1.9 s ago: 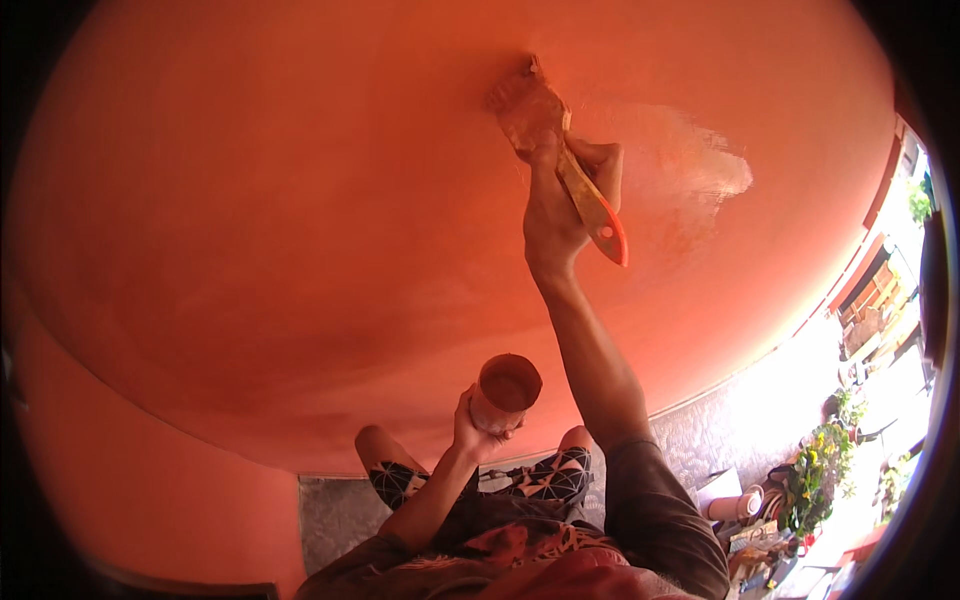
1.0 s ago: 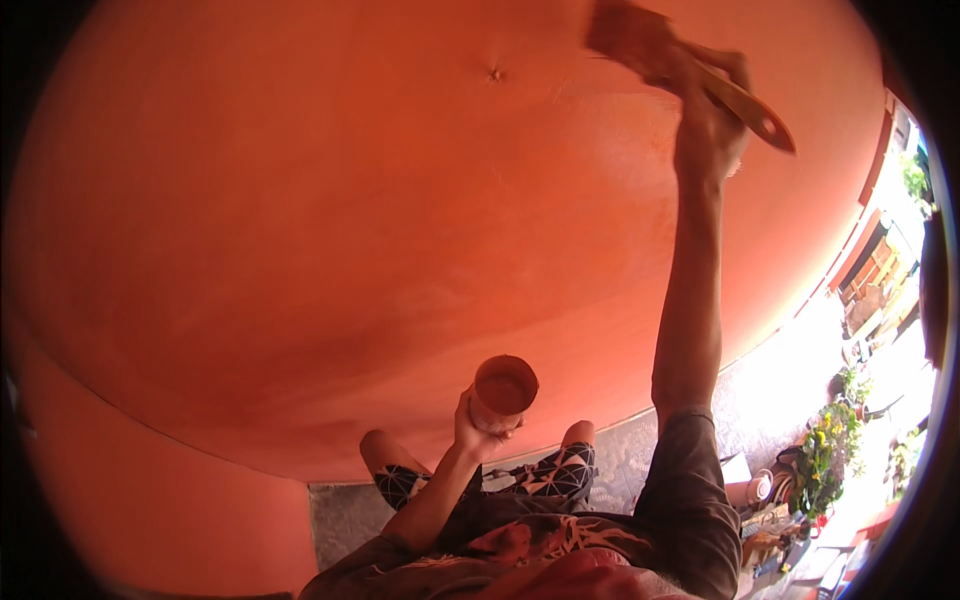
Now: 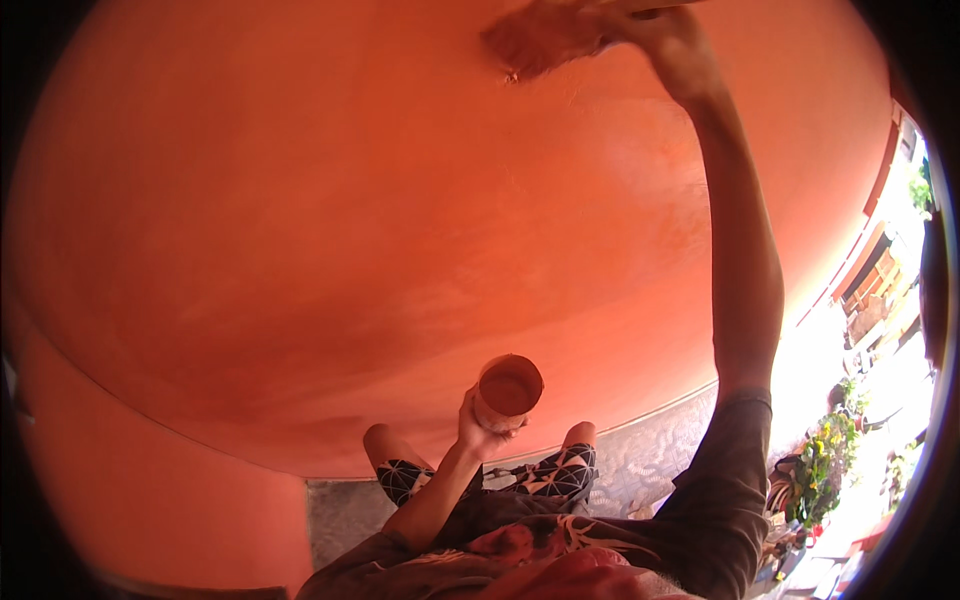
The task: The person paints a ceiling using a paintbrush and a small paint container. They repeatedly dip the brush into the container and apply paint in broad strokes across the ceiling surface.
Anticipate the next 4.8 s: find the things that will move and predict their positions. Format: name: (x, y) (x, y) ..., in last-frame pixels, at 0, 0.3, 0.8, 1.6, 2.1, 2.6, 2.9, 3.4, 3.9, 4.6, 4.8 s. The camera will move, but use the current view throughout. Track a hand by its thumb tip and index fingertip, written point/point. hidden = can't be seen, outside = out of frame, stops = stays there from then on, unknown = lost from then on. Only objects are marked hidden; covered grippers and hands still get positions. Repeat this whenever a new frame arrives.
wide paintbrush with wooden handle: (593, 21) outside (756, 45) (573, 125) (771, 147) (710, 121) (639, 127) (800, 156) (702, 129) (756, 142) (793, 155)
small orange paint container: (507, 391) (504, 391) (499, 392) (494, 389) (490, 392) (494, 395) (491, 393) stops
right hand: (583, 5)/outside outside (725, 34)/(727, 29) (572, 127)/(569, 106) (748, 130)/(748, 122) (709, 112)/(705, 111) (643, 133)/(641, 113) (796, 140)/(791, 142) (710, 129)/(706, 123) (752, 133)/(750, 133) (792, 145)/(787, 145)

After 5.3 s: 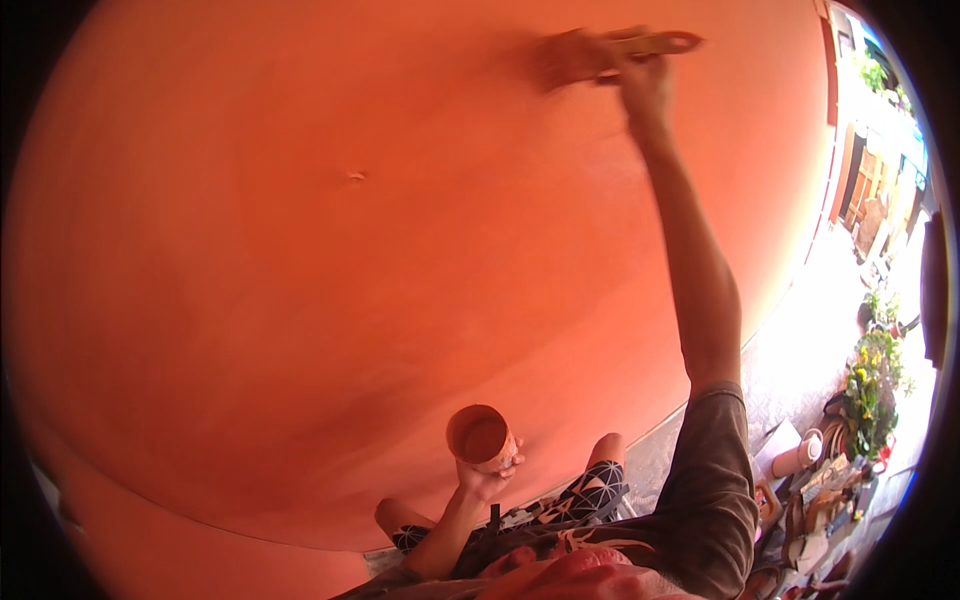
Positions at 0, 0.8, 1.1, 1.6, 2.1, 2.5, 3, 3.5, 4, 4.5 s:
wide paintbrush with wooden handle: (614, 51) outside (469, 154) (488, 38) (435, 63) (395, 87) (549, 92) (509, 395) (472, 283) (463, 13)
small orange paint container: (482, 438) (487, 442) (483, 441) (481, 442) (483, 441) (480, 443) (488, 445) (501, 445) stops
left hand: (470, 435)/(504, 425) (475, 439)/(506, 429) (470, 443)/(501, 430) (467, 444)/(499, 431) (472, 443)/(502, 431) (469, 445)/(501, 432) (470, 451)/(502, 433) (474, 449)/(506, 428) (481, 451)/(509, 431) (480, 456)/(508, 434)
right hand: (604, 36)/(606, 39) outside (483, 141)/(470, 138) (481, 53)/(461, 40) outside (391, 113)/(392, 107) (552, 91)/(559, 89) (507, 403)/(507, 388) (472, 300)/(465, 294) (443, 56)/(433, 52)

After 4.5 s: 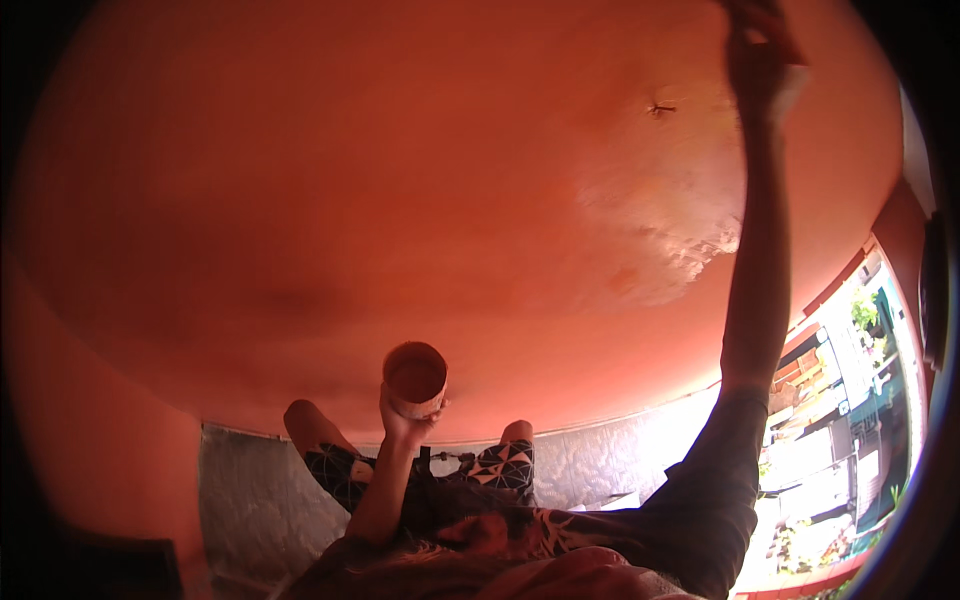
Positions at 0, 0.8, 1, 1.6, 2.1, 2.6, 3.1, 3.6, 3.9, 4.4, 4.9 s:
wide paintbrush with wooden handle: (758, 21) (789, 77) (640, 220) (510, 352) (561, 297) (448, 352) (407, 358) (402, 351) (411, 343) (406, 341) (424, 345)
small orange paint container: (414, 378) (409, 372) (406, 370) (417, 373) (447, 360) (429, 382) (407, 382) (400, 379) (413, 379) (417, 381) (423, 380)
left hand: (386, 376)/(426, 367) (388, 372)/(423, 364) (389, 370)/(423, 364) (397, 353)/(443, 359) (411, 327)/(462, 327) (395, 351)/(436, 346) (372, 356)/(411, 346) (367, 355)/(404, 343) (366, 358)/(410, 346) (377, 359)/(416, 355) (377, 360)/(416, 355)
right hand: (707, 19)/(704, 9) (778, 45)/(771, 43) (634, 221)/(628, 211) (502, 363)/(503, 349) (541, 324)/(546, 303) (433, 367)/(438, 356) (390, 376)/(397, 350) (386, 365)/(392, 352) (397, 349)/(403, 340) (410, 350)/(404, 334) (421, 362)/(415, 357)

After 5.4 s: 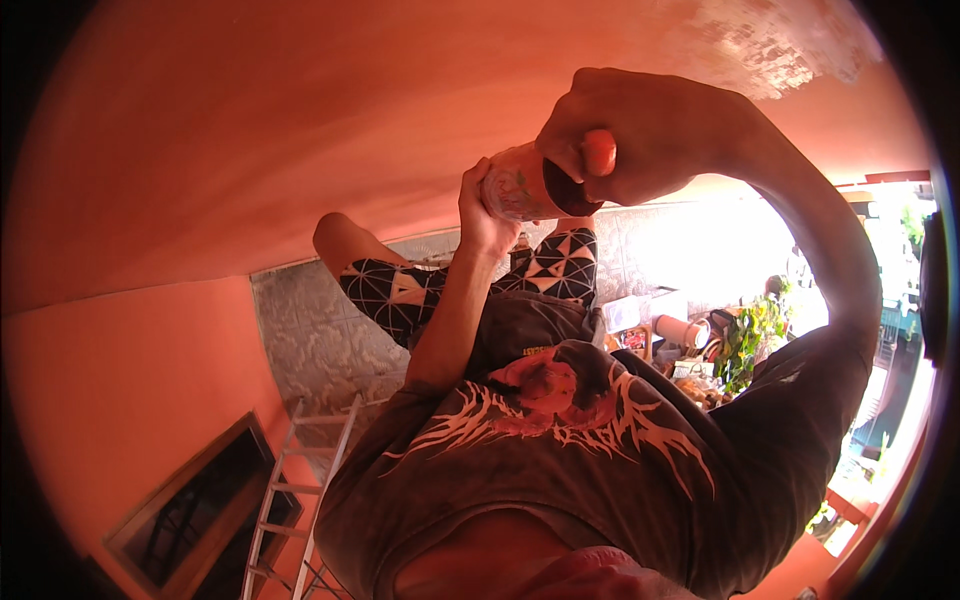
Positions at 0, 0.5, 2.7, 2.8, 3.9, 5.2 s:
wide paintbrush with wooden handle: (595, 153) (615, 96) (766, 92) (789, 84) hidden hidden
small orange paint container: (534, 181) (534, 167) (546, 122) (548, 120) (595, 121) hidden
left hand: (477, 159)/(517, 149) (473, 155)/(521, 146) (504, 111)/(573, 132) (509, 109)/(579, 130) (569, 13)/(658, 65) unknown
right hand: (604, 182)/(601, 173) (605, 109)/(616, 112) (791, 107)/(785, 88) (816, 105)/(812, 87) unknown

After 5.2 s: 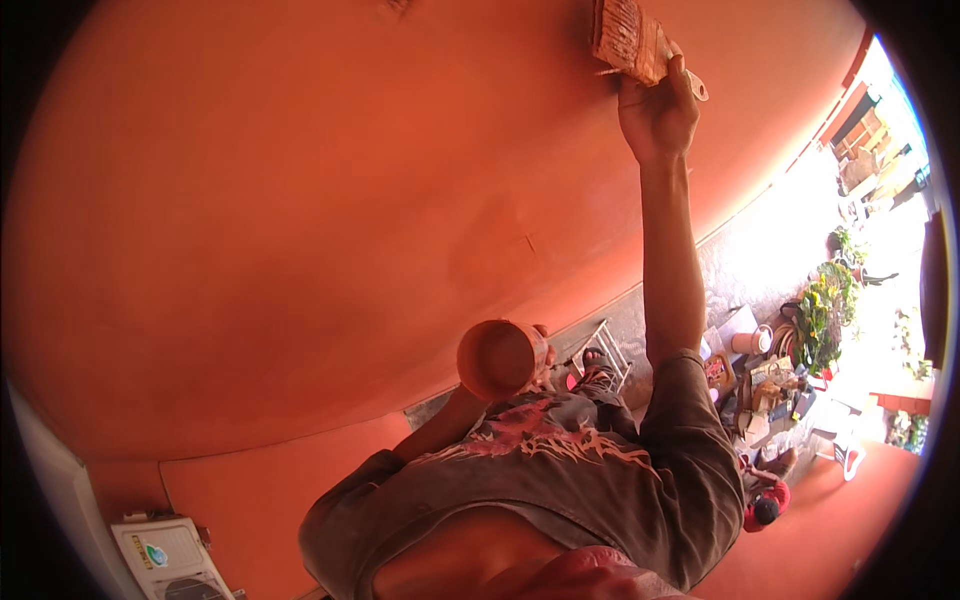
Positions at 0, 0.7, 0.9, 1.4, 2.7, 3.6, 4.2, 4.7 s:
wide paintbrush with wooden handle: (657, 57) (645, 214) (605, 219) (566, 185) (626, 146) (603, 205) (521, 234) (651, 149)
small orange paint container: (502, 360) (448, 364) (437, 371) (446, 361) (451, 355) stops
left hand: (498, 324)/(543, 330) (450, 329)/(493, 338) (442, 332)/(485, 340) (456, 324)/(497, 329) (465, 310)/(504, 332) stops
right hand: (683, 66)/(668, 41) (644, 222)/(653, 190) (598, 227)/(603, 201) (548, 189)/(546, 163) (630, 142)/(636, 119) (627, 197)/(595, 182) (524, 237)/(519, 201) (650, 152)/(651, 142)

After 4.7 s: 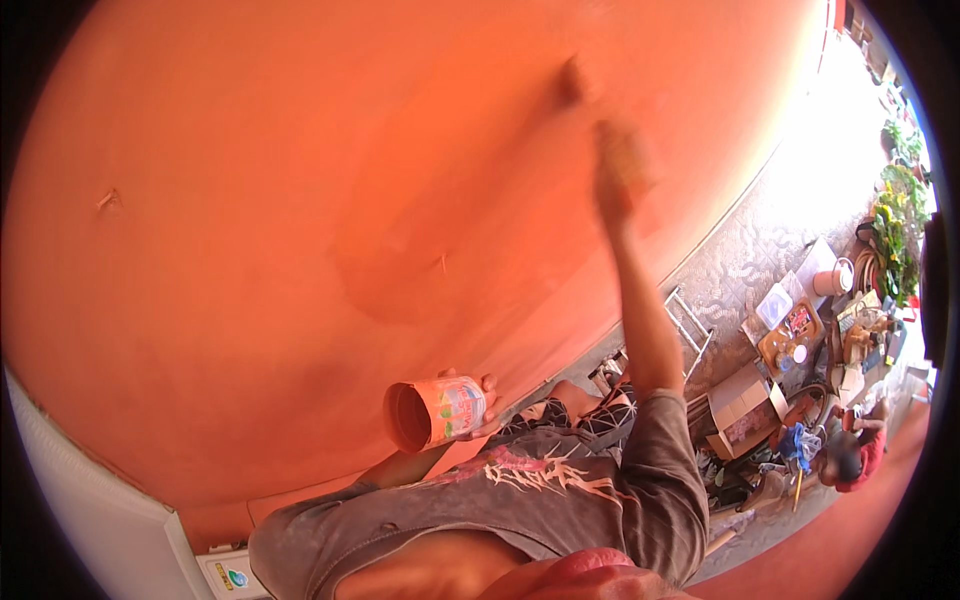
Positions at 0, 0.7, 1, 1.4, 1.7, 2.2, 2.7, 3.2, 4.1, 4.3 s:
wide paintbrush with wooden handle: (607, 132) (563, 161) (543, 193) (456, 257) (512, 169) (431, 301) (485, 241) (608, 90) (415, 332) (447, 211)
right hand: (605, 137)/(605, 122) (563, 174)/(564, 157) (531, 215)/(522, 195) (460, 255)/(453, 230) (503, 190)/(490, 172) (430, 303)/(417, 276) (491, 243)/(487, 220) (540, 115)/(544, 86) (416, 317)/(394, 309) (432, 218)/(418, 208)

